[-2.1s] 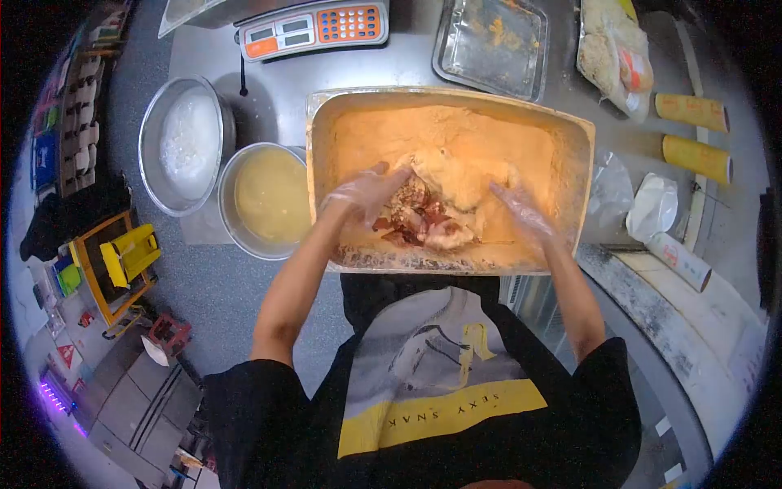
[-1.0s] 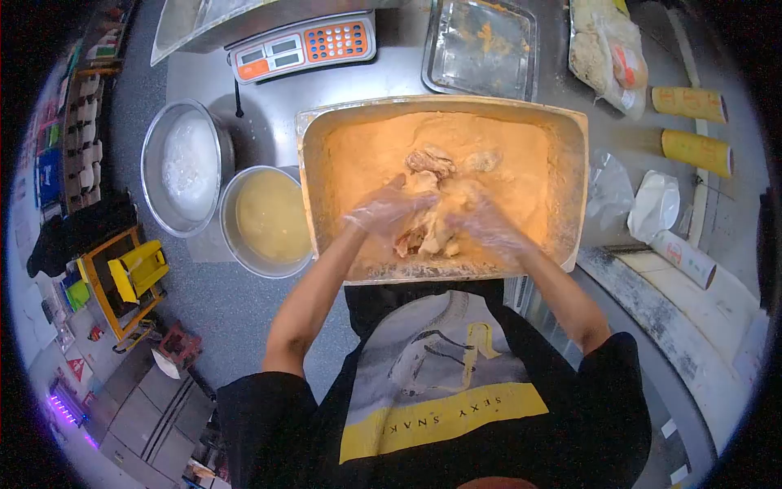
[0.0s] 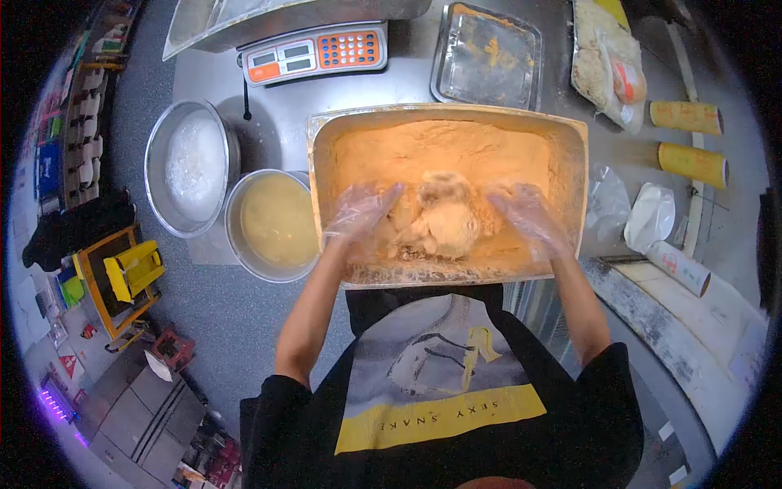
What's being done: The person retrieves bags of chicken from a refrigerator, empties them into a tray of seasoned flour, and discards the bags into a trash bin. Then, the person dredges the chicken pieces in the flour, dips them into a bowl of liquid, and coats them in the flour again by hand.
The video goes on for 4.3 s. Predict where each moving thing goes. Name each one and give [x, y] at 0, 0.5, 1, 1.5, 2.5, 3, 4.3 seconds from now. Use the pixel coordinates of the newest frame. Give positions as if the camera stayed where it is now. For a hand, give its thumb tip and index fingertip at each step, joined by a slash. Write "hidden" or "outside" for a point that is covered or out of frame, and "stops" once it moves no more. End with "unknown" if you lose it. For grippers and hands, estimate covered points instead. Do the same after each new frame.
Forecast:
pile of floured chicken pieces: [440, 218] [432, 187] [432, 198] [442, 225] [436, 215] [451, 202] [436, 193]
left hand: [387, 208]/[379, 179] [440, 218]/[434, 196] [416, 156]/[402, 159] [420, 216]/[390, 200] [403, 215]/[393, 216] [422, 233]/[417, 198] [400, 187]/[407, 188]
right hand: [495, 203]/[486, 192] [455, 204]/[458, 170] [455, 170]/[462, 148] [482, 229]/[487, 203] [476, 223]/[464, 209] [486, 214]/[489, 170] [457, 189]/[456, 169]

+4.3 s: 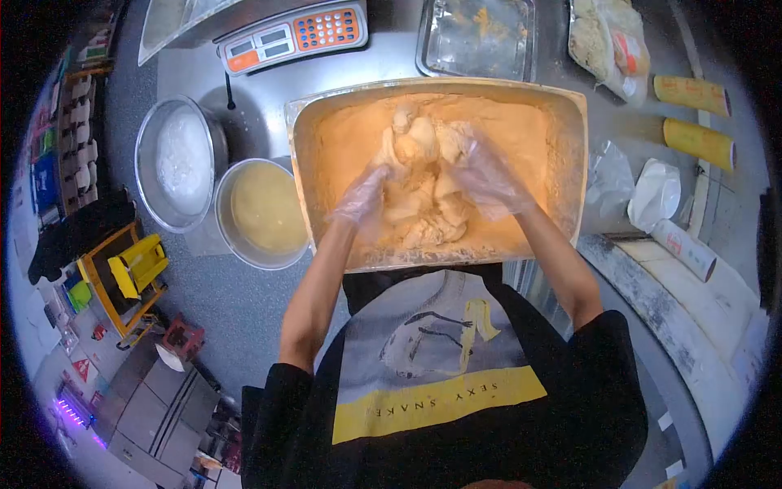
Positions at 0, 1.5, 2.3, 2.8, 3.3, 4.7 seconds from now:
pile of floured chicken pieces: [424, 171] [433, 180] [434, 175] [504, 180] [463, 165] [490, 191]
left hand: [386, 166]/[395, 167] [409, 160]/[400, 166] [424, 151]/[401, 158] [494, 186]/[508, 157] [449, 140]/[438, 144] [380, 182]/[380, 168]
right hand: [445, 167]/[444, 146] [458, 177]/[455, 152] [443, 164]/[450, 131] [531, 157]/[526, 156] [463, 160]/[463, 158] [461, 204]/[467, 197]

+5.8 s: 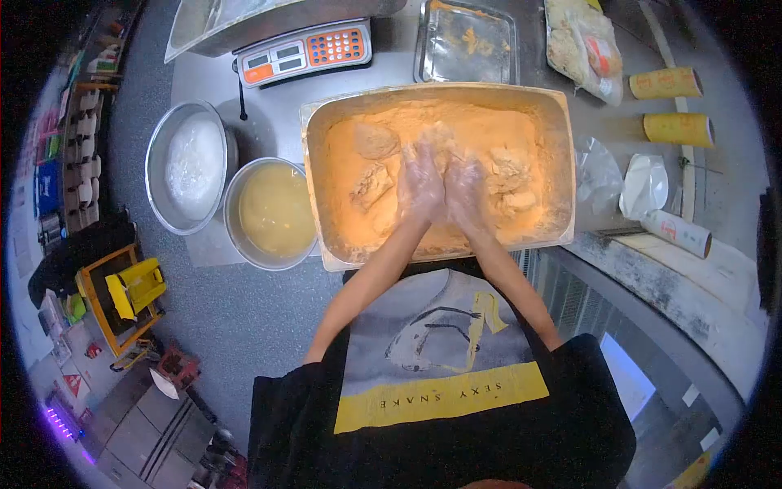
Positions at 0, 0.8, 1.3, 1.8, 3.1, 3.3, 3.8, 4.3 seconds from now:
left hand: [435, 156]/[419, 133] [384, 182]/[365, 170] [389, 173]/[384, 165] [389, 149]/[402, 155] [400, 204]/[394, 188] [402, 210]/[397, 201] [425, 186]/[414, 159] [428, 182]/[427, 161]
right hand: [450, 169]/[451, 156] [449, 161]/[454, 147] [402, 165]/[406, 172] [416, 169]/[415, 152] [485, 185]/[484, 175] [473, 203]/[474, 195] [512, 156]/[521, 130] [528, 166]/[530, 152]

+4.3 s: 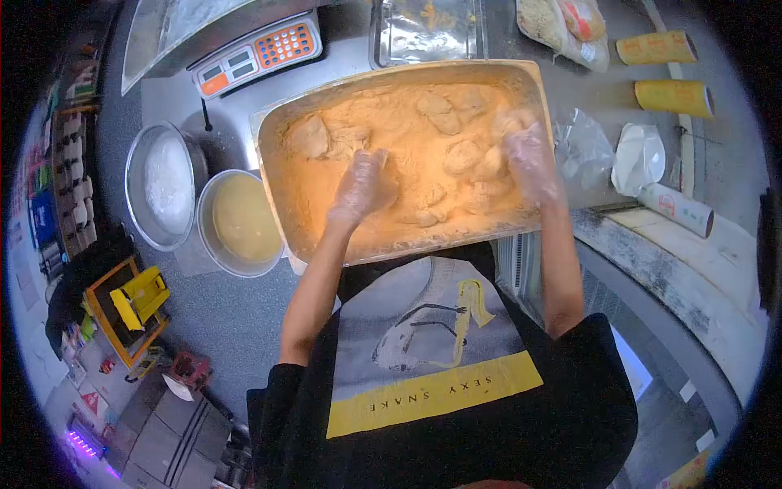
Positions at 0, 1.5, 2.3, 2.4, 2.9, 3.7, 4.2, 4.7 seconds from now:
pile of floured chicken pieces: [479, 156] [454, 178] [469, 149] [466, 143] [437, 129] [425, 147] [470, 123] [470, 123]
left hand: [388, 175]/[387, 152] [442, 205]/[438, 199] [462, 153]/[452, 145] [453, 149]/[445, 144] [411, 128]/[415, 123] [372, 149]/[372, 141] [307, 132]/[341, 97] [409, 193]/[392, 188]
right hand: [494, 148]/[498, 132] [478, 190]/[475, 177] [489, 163]/[488, 139] [479, 160]/[481, 128] [436, 141]/[433, 119] [437, 124]/[437, 112] [383, 203]/[381, 174] [400, 152]/[429, 110]

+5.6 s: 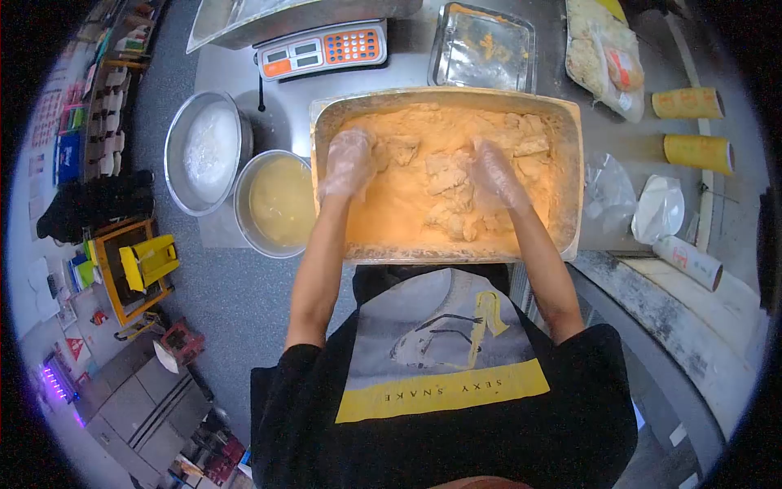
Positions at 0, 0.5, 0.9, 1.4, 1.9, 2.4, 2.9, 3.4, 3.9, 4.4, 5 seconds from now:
bunch of floured chicken pieces: [363, 152] [394, 194] [399, 193] [406, 189] [392, 166] [376, 211] [358, 211] [365, 202] [371, 215] [374, 184] [363, 188]
bunch of floured chicken pieces: [474, 159] [477, 158] [476, 146] [469, 160] [451, 152] [390, 145] [454, 158] [417, 148] [442, 144] [462, 148] [487, 149]
left hand: [370, 150]/[365, 142] [392, 195]/[378, 189] [399, 195]/[391, 191] [391, 180]/[388, 175] [394, 171]/[388, 165] [368, 220]/[361, 219] [357, 229]/[353, 232] [367, 198]/[365, 197] [359, 219]/[361, 214] [355, 203]/[363, 188] [364, 204]/[369, 183]
right hand: [465, 161]/[473, 161] [487, 161]/[486, 158] [472, 151]/[473, 141] [467, 157]/[466, 155] [448, 158]/[441, 147] [392, 136]/[390, 134] [453, 150]/[461, 150] [417, 137]/[425, 141] [461, 144]/[460, 139] [485, 157]/[478, 146] [495, 164]/[500, 162]

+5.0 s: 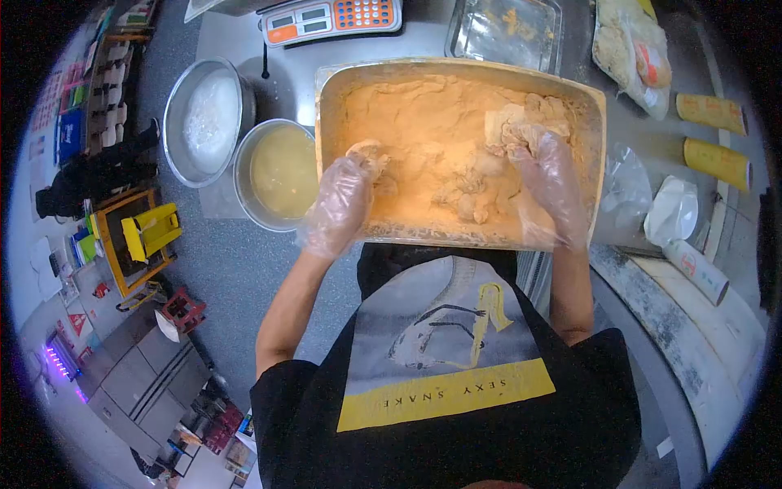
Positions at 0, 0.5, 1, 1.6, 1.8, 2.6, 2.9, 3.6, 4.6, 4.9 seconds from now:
bunch of floured chicken pieces: [370, 163] [420, 153] [381, 169] [236, 216] [252, 204] [268, 197] [271, 197] [274, 198] [252, 208] [242, 222]
bunch of floured chicken pieces: [508, 131] [479, 126] [480, 122] [237, 198] [254, 184] [284, 180] [291, 179] [292, 179] [258, 186] [252, 192]
left hand: [371, 180]/[376, 158] [408, 161]/[409, 160] [370, 175]/[372, 167] [222, 212]/[223, 200] [241, 205]/[243, 197] [260, 193]/[262, 189] [265, 196]/[267, 193] [266, 196]/[269, 194] [247, 208]/[245, 204] [235, 211]/[230, 208]
right hand: [516, 147]/[521, 145] [495, 143]/[494, 133] [496, 137]/[492, 127] [254, 197]/[241, 187] [269, 186]/[259, 181] [288, 174]/[289, 172] [295, 176]/[297, 170] [300, 179]/[301, 173] [267, 185]/[268, 183] [263, 191]/[263, 188]

